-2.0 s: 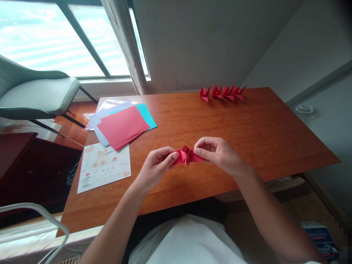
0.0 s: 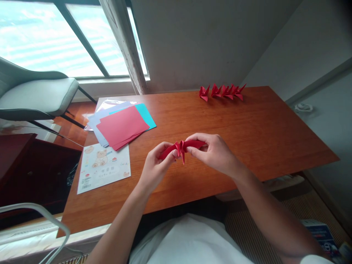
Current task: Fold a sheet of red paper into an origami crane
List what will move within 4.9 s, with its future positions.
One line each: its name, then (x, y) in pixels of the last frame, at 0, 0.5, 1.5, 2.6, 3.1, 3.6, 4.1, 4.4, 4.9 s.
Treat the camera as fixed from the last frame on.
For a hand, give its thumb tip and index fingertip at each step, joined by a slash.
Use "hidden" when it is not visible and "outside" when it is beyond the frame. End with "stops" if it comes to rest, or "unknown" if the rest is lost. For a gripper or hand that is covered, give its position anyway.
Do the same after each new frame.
red origami crane: (181, 149) (181, 152) (184, 160) (184, 166) (185, 165) (185, 165) (183, 164) (183, 161) (184, 161)
left hand: (180, 152)/(179, 152) (185, 156)/(184, 153) (181, 165)/(176, 169) (181, 169)/(185, 163) (184, 168)/(184, 168) (183, 167)/(180, 170) (180, 165)/(182, 165) (179, 163)/(176, 168) (181, 163)/(178, 168)
right hand: (188, 149)/(183, 147) (188, 150)/(184, 153) (189, 156)/(191, 152) (199, 160)/(186, 169) (201, 161)/(187, 170) (200, 160)/(188, 169) (196, 158)/(188, 166) (195, 156)/(187, 162) (192, 157)/(186, 157)

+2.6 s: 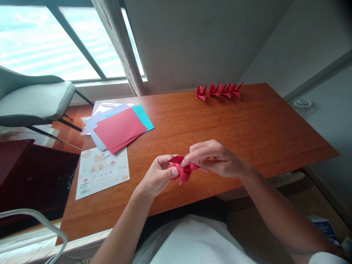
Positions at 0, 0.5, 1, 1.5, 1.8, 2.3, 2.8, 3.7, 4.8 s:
red origami crane: (183, 169) (184, 168) (184, 167) (182, 166) (181, 163) (182, 163) (189, 165) (187, 171) (185, 172)
left hand: (179, 172)/(184, 165) (182, 170)/(183, 170) (181, 169)/(178, 173) (179, 168)/(180, 167) (177, 165)/(174, 170) (180, 165)/(177, 170) (188, 165)/(187, 173) (181, 170)/(187, 169) (181, 170)/(184, 171)
right hand: (197, 163)/(184, 172) (198, 164)/(185, 173) (198, 162)/(186, 171) (194, 160)/(187, 169) (193, 158)/(186, 164) (191, 159)/(184, 159) (193, 163)/(192, 164) (190, 167)/(187, 169) (188, 169)/(187, 175)

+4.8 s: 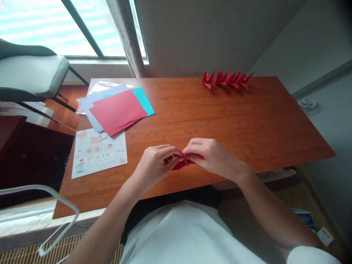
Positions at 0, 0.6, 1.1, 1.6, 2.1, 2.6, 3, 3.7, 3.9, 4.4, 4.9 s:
red origami crane: (184, 160) (184, 150) (180, 145) (174, 141) (180, 139) (182, 143) (181, 145) (182, 147) (180, 145) (181, 137) (181, 132)
left hand: (180, 157)/(183, 159) (184, 151)/(182, 148) (179, 142)/(177, 139) (177, 143)/(174, 137) (178, 140)/(176, 138) (182, 143)/(181, 147) (176, 143)/(174, 148) (172, 145)/(168, 154) (170, 143)/(167, 153) (169, 138)/(168, 143) (164, 136)/(166, 134)
right hand: (188, 156)/(186, 162) (188, 146)/(185, 143) (186, 146)/(179, 142) (179, 151)/(170, 141) (185, 139)/(183, 133) (187, 139)/(184, 143) (188, 140)/(185, 149) (194, 138)/(197, 151) (197, 137)/(199, 152) (199, 134)/(198, 135) (197, 133)/(196, 131)

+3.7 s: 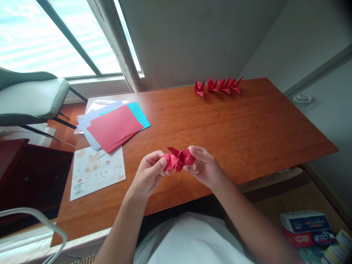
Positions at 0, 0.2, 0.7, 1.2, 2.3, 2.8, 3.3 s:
red origami crane: (178, 159) (176, 158) (177, 148) (178, 142) (176, 165) (174, 159) (180, 168)
left hand: (168, 159)/(165, 167) (165, 157)/(163, 167) (165, 151)/(165, 155) (161, 148)/(162, 146) (158, 153)/(159, 156) (159, 150)/(160, 153) (167, 164)/(166, 168)
right hand: (189, 149)/(194, 162) (191, 148)/(196, 163) (194, 144)/(194, 145) (193, 142)/(192, 140) (187, 144)/(187, 148) (186, 143)/(187, 149) (190, 162)/(194, 166)

